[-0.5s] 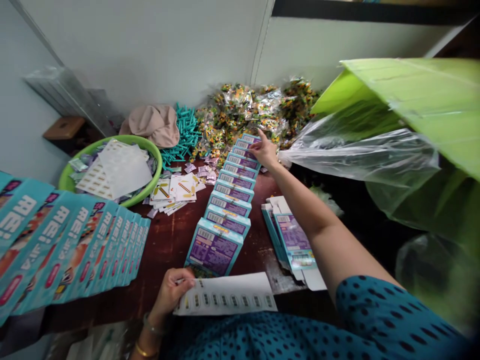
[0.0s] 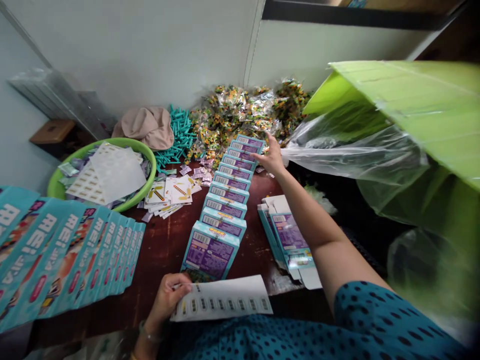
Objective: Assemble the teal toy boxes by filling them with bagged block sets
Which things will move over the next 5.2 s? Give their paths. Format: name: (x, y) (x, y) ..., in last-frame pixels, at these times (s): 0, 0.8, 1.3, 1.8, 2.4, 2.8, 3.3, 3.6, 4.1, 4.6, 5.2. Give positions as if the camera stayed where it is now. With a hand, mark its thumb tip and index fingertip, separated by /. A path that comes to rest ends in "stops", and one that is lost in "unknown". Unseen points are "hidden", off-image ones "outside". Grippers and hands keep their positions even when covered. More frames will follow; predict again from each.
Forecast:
white sticker sheet: (221, 299) (228, 280) (239, 288) (196, 237) (128, 169) stops
row of teal toy boxes: (229, 200) (229, 200) (229, 200) (229, 200) (225, 200) (227, 199) (242, 182) stops
left hand: (192, 284)/(190, 293) (203, 285)/(205, 284) (210, 277)/(207, 278) (162, 253)/(162, 251) unknown
right hand: (250, 152)/(259, 137) (233, 253)/(216, 227) (241, 281)/(234, 277) (267, 148)/(266, 152) (250, 138)/(252, 131) (252, 147)/(251, 142) (259, 133)/(253, 137) (264, 141)/(259, 135) (249, 229)/(268, 188) (251, 225)/(266, 180) (244, 155)/(257, 131)

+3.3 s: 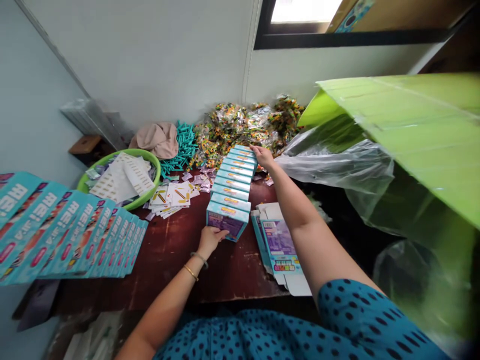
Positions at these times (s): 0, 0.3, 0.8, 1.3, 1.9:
left hand: (228, 229)/(225, 237) (231, 228)/(227, 236) (234, 235)/(234, 239) (236, 229)/(234, 234) (236, 228)/(234, 233)
right hand: (251, 145)/(248, 149) (251, 152)/(250, 147) (234, 230)/(250, 193) (234, 225)/(247, 186) (237, 164)/(250, 143)

